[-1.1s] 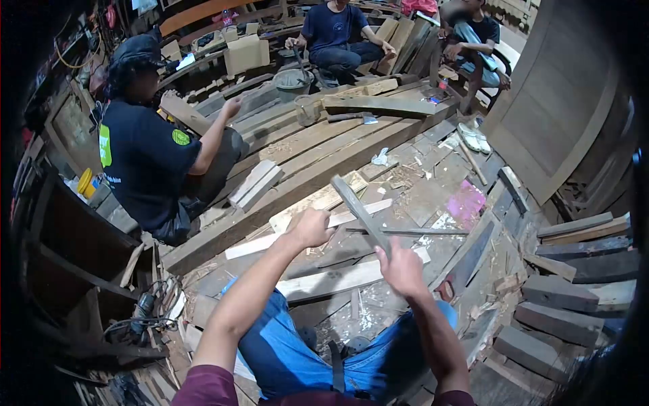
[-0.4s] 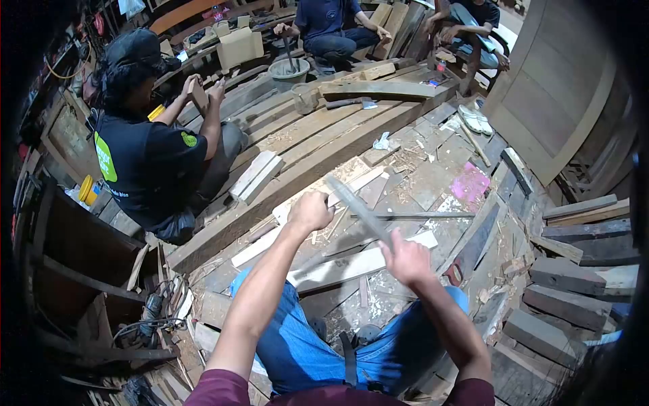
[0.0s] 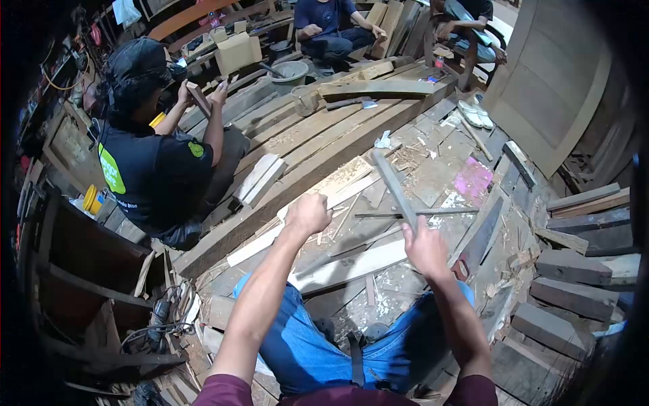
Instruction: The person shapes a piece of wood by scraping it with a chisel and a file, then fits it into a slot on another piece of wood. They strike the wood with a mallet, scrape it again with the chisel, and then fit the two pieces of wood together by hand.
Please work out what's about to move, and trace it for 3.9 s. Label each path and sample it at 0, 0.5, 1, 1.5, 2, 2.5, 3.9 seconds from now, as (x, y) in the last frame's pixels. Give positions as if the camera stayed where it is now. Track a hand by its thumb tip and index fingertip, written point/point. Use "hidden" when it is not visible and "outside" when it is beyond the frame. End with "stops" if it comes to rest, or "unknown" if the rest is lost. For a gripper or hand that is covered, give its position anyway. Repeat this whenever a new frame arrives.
dark gray wooden bar: (398, 193) (406, 187) (366, 205) (389, 189) (396, 176) (407, 174) (434, 164)
thin pale wooden slat: (306, 214) (313, 211) (323, 205) (323, 206) (326, 203) (330, 202) (324, 196)
left hand: (329, 213)/(322, 209) (331, 211)/(322, 211) (339, 203)/(328, 214) (341, 206)/(331, 216) (347, 201)/(331, 211) (348, 201)/(339, 207) (334, 196)/(329, 204)
right hand: (403, 228)/(415, 227) (414, 220)/(425, 221) (395, 231)/(408, 224) (407, 223)/(419, 219) (410, 218)/(419, 214) (425, 211)/(432, 211) (423, 214)/(428, 211)

